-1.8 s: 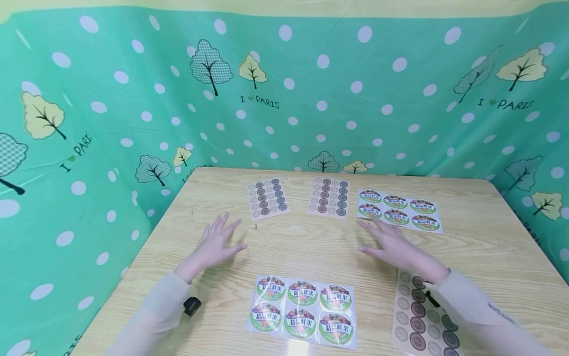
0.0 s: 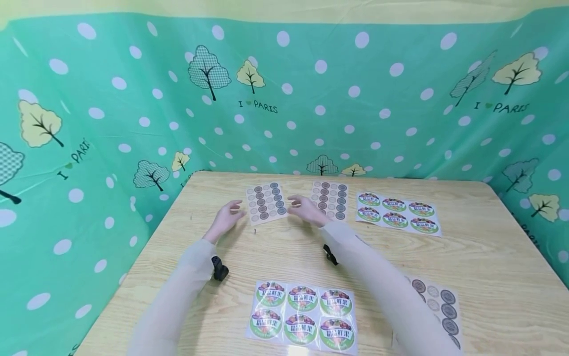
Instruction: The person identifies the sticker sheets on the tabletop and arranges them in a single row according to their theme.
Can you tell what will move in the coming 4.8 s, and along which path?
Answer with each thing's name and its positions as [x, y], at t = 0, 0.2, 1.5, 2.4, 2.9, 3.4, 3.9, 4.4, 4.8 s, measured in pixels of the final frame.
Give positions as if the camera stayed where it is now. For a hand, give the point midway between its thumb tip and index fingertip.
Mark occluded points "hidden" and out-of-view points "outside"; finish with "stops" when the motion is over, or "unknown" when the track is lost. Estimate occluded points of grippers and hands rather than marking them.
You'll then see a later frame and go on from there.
brown round-sticker sheet: [267, 202] [267, 202] [267, 202] [266, 205] [253, 206] [237, 216] [224, 226] [214, 233] [210, 236]
left hand: [239, 207] [239, 206] [247, 208] [242, 209] [230, 212] [211, 220] [197, 230] [186, 238] [183, 241]
right hand: [285, 204] [284, 202] [280, 208] [283, 208] [268, 212] [250, 225] [237, 237] [227, 246] [222, 248]

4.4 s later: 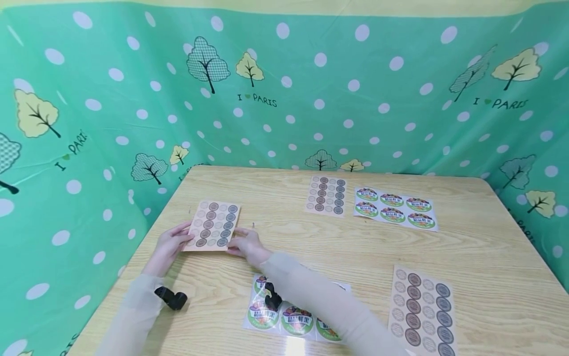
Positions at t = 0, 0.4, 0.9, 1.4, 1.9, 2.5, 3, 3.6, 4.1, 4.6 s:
left hand: [185, 231] [181, 234] [180, 236] [184, 236] [185, 237] [185, 237] [188, 228] [212, 220] [237, 215] [263, 209]
right hand: [225, 239] [220, 241] [219, 244] [221, 244] [223, 243] [222, 245] [229, 248] [260, 238] [285, 231] [312, 219]

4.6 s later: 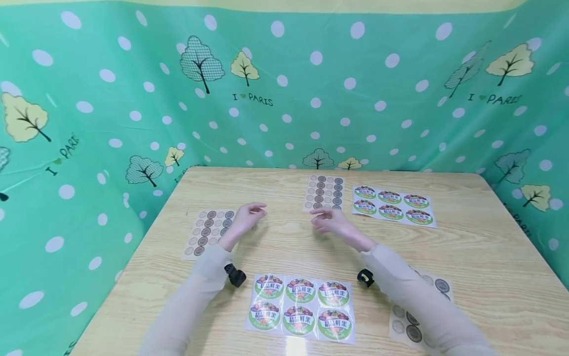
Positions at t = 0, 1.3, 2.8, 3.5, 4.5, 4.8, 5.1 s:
brown round-sticker sheet: [325, 194] [325, 194] [325, 194] [323, 195] [322, 199] [321, 201] [322, 205]
left hand: [261, 209] [301, 198] [306, 197] [304, 194] [301, 201] stops
right hand: [311, 219] [338, 200] [337, 199] [336, 199] [341, 198] [344, 199] [346, 201]

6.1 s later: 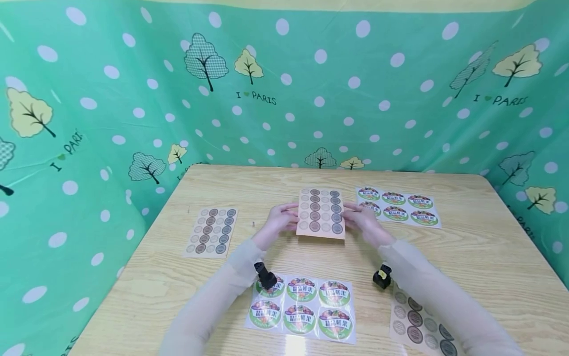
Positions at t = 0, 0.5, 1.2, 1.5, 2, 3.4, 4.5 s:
brown round-sticker sheet: [321, 213] [310, 215] [296, 219] [287, 223] [275, 228] [258, 233] [254, 232]
left hand: [296, 214] [285, 217] [270, 222] [261, 226] [248, 231] [230, 235] [231, 235]
right hand: [342, 210] [332, 215] [318, 220] [308, 222] [295, 225] [276, 231] [273, 230]

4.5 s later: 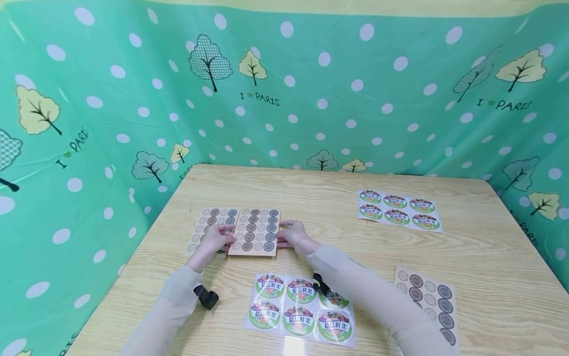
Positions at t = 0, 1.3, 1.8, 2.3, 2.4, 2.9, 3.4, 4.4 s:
left hand: [232, 235] [230, 237] [230, 234] [245, 236] [248, 237] [263, 238] [281, 240] [324, 245]
right hand: [274, 231] [273, 234] [273, 235] [281, 238] [284, 238] [302, 237] [322, 241] [369, 245]

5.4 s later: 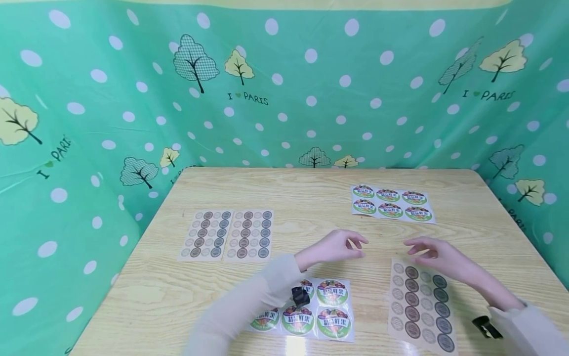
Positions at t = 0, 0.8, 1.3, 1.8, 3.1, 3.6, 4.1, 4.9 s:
left hand: [365, 251] [391, 263] [398, 268] [398, 267] [395, 272] [394, 273] [396, 269] [394, 266]
right hand: [408, 254] [433, 269] [436, 276] [437, 280] [438, 287] [438, 287] [438, 287] [439, 276]

